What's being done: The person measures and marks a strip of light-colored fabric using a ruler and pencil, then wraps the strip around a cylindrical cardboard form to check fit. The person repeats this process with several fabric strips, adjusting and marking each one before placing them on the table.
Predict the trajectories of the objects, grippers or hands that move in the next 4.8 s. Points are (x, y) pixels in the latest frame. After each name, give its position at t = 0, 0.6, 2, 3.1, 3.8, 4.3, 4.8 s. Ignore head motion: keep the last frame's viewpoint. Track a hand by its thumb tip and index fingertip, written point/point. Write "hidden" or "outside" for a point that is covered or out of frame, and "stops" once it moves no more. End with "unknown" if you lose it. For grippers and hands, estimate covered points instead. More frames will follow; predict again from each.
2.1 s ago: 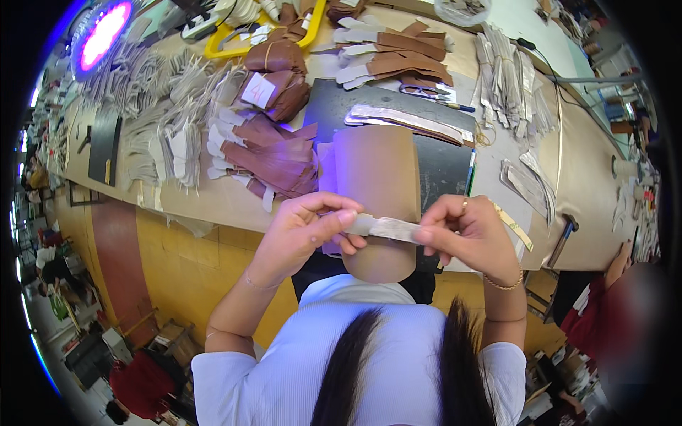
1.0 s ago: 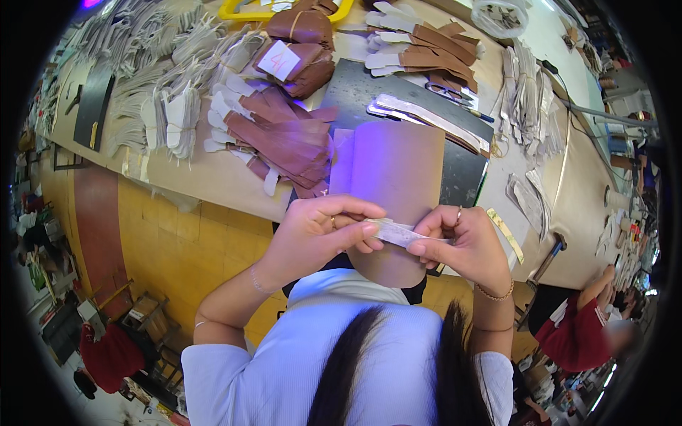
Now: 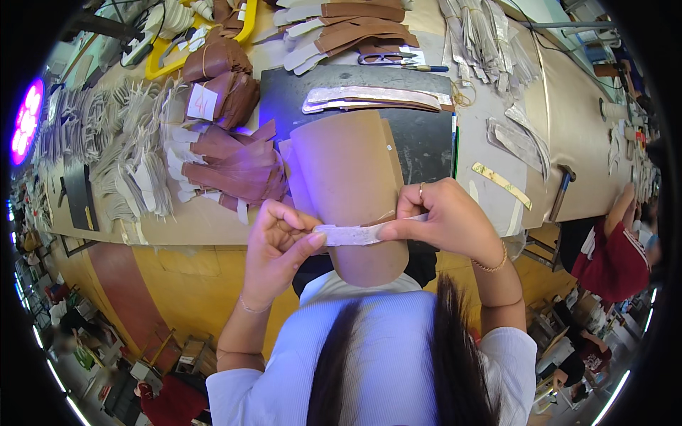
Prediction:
white fabric strip: (371, 234) (367, 237) (369, 236) (356, 241) (350, 248) (346, 246) (376, 221)
brown leather strip with grey tip: (371, 224) (359, 228) (354, 231) (352, 232) (347, 239) (343, 238) hidden
left hand: (317, 236)/(293, 222) (300, 239)/(276, 223) (292, 241)/(271, 223) (288, 245)/(266, 229) (288, 245)/(266, 228) (282, 246)/(265, 233) (298, 239)/(274, 227)
right hand: (385, 237)/(409, 226) (400, 227)/(406, 225) (411, 229)/(411, 218) (399, 212)/(396, 212) (387, 210)/(388, 210) (411, 231)/(403, 201) (351, 312)/(330, 248)

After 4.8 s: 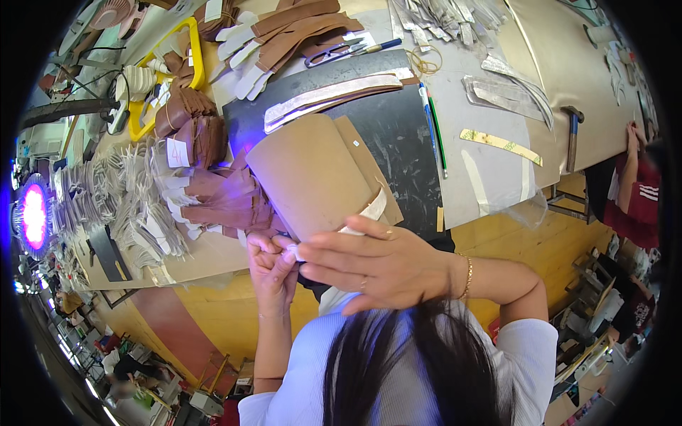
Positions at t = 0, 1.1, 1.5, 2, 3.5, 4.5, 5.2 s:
white fabric strip: (360, 222) (335, 209) (331, 88) (324, 79) stops
white fabric strip: hidden hidden hidden hidden (329, 237) (342, 227) (351, 227)
brown leather strip with grey tip: hidden hidden hidden hidden (321, 222) (324, 222) (348, 216)
left hand: (290, 254)/(268, 247) (249, 234)/(237, 213) (263, 113)/(262, 110) (243, 51)/(229, 50) (270, 233)/(293, 218) (297, 243)/(299, 221) (296, 243)/(278, 231)
right hand: (347, 318)/(308, 260) (418, 182)/(428, 98) (404, 69)/(413, 43) (531, 82)/(530, 73) (331, 238)/(343, 234) (343, 238)/(350, 222) (363, 219)/(375, 211)

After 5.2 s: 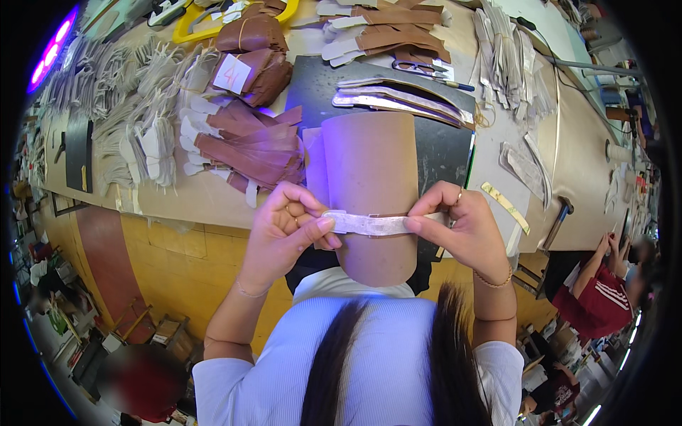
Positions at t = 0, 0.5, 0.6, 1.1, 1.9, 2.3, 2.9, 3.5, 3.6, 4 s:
white fabric strip: (392, 226) (391, 227) (390, 227) (373, 231) (367, 233) (356, 233) (325, 230) (350, 223) (354, 219) (357, 219)
brown leather strip with grey tip: (389, 215) (386, 218) (386, 218) (367, 224) (359, 243) (362, 241) (330, 240) (352, 234) (359, 229) (361, 230)
left hand: (326, 221)/(311, 203) (327, 220)/(307, 200) (325, 221)/(306, 200) (296, 225)/(276, 203) (305, 220)/(285, 202) (299, 227)/(279, 202) (293, 229)/(275, 211) (306, 227)/(283, 208) (306, 226)/(284, 206) (296, 225)/(278, 209)
right hand: (408, 223)/(418, 220) (408, 222)/(415, 214) (412, 222)/(417, 216) (416, 226)/(422, 220) (403, 225)/(413, 210) (409, 216)/(407, 200) (390, 260)/(414, 212) (370, 289)/(380, 219) (392, 278)/(399, 204) (411, 235)/(430, 177)

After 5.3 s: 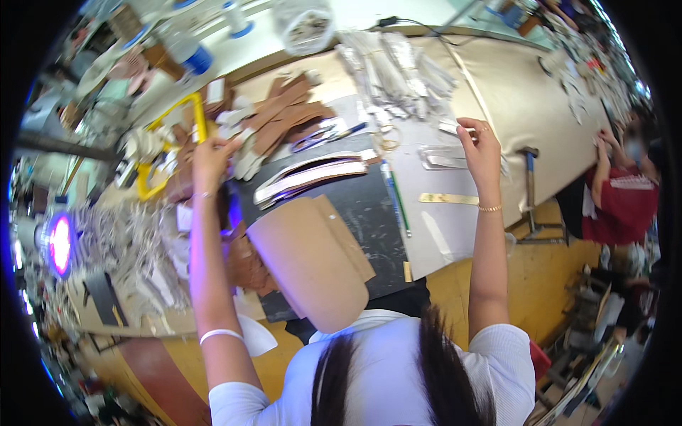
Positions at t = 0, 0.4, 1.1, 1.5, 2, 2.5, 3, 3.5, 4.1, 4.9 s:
white fabric strip: hidden hidden (470, 138) (440, 165) (338, 267) (345, 265) (346, 274) (341, 279) (330, 283) (319, 288)
brown leather strip with grey tip: hidden (282, 114) (348, 214) (334, 271) (314, 272) (315, 271) (333, 288) (333, 290) (325, 278) (322, 294)
left hand: (237, 142)/(229, 148) (241, 134)/(241, 132) (272, 243)/(270, 226) (294, 290)/(293, 274) (286, 286)/(300, 273) (301, 291)/(303, 272) (289, 297)/(281, 282) (291, 297)/(273, 293) (276, 306)/(259, 299) (276, 302)/(260, 296)
right hand: (459, 128)/(459, 121) (465, 140)/(464, 132) (467, 138)/(468, 130) (429, 164)/(427, 164) (318, 279)/(331, 277) (321, 279)/(336, 274) (342, 276)/(352, 268) (340, 277)/(356, 265) (348, 262)/(359, 261) (342, 261)/(349, 263)

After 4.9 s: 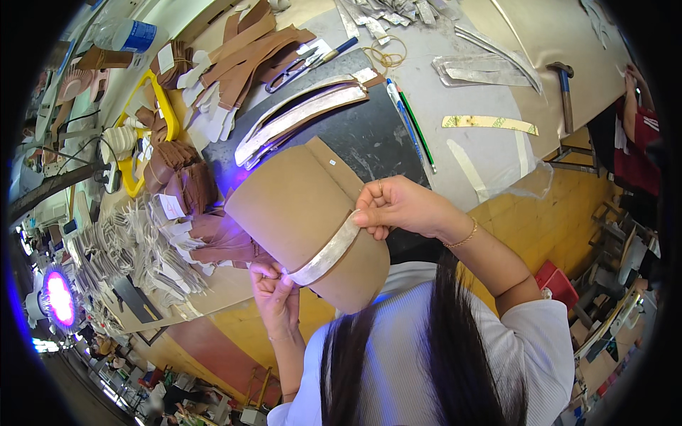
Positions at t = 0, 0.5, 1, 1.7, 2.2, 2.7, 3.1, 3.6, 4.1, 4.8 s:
white fabric strip: (331, 252) (337, 239) (317, 261) (324, 241) (312, 228) (294, 111) stops
brown leather strip with grey tip: (336, 260) (324, 256) (311, 251) (330, 245) (317, 230) hidden hidden hidden hidden hidden
white fabric strip: hidden hidden hidden hidden hidden hidden hidden (512, 59) (487, 49) (463, 33)
left hand: (286, 277)/(268, 272) (279, 278)/(265, 274) (297, 274)/(275, 269) (291, 270)/(271, 266) (245, 258)/(230, 242) (231, 148)/(227, 141) (206, 86)/(190, 85) (211, 82)/(201, 76) (212, 76)/(201, 74) (199, 45)/(219, 50)
right hand: (352, 219)/(362, 218) (315, 354)/(273, 306) (365, 326)/(314, 258) (379, 225)/(367, 171) (389, 189)/(379, 120) (383, 66)/(388, 46) (499, 37)/(497, 32) (488, 43)/(485, 35) (488, 45)/(490, 44) (343, 9)/outside

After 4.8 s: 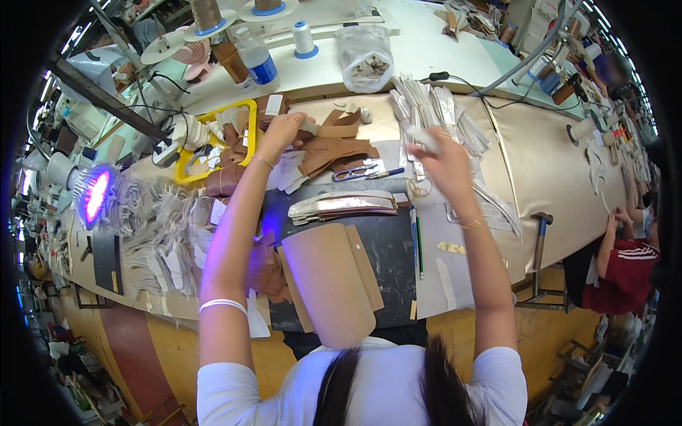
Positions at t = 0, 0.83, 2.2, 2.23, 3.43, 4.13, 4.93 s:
white fabric strip: (474, 186) (465, 95) (337, 299) (336, 302) (345, 302) (342, 304) (348, 307)
brown leather strip with grey tip: (332, 131) (422, 103) hidden hidden (341, 295) (341, 296) (346, 300)
left hand: (304, 112)/(312, 124) (310, 132)/(298, 119) (306, 295)/(315, 287) (305, 294)/(315, 288) (308, 306)/(309, 293) (308, 308)/(291, 297) (300, 310)/(282, 300)
right hand: (410, 147)/(420, 135) (434, 96)/(443, 94) (338, 299)/(347, 295) (336, 301)/(346, 297) (351, 304)/(362, 297) (350, 303)/(372, 294) (372, 293)/(381, 297)

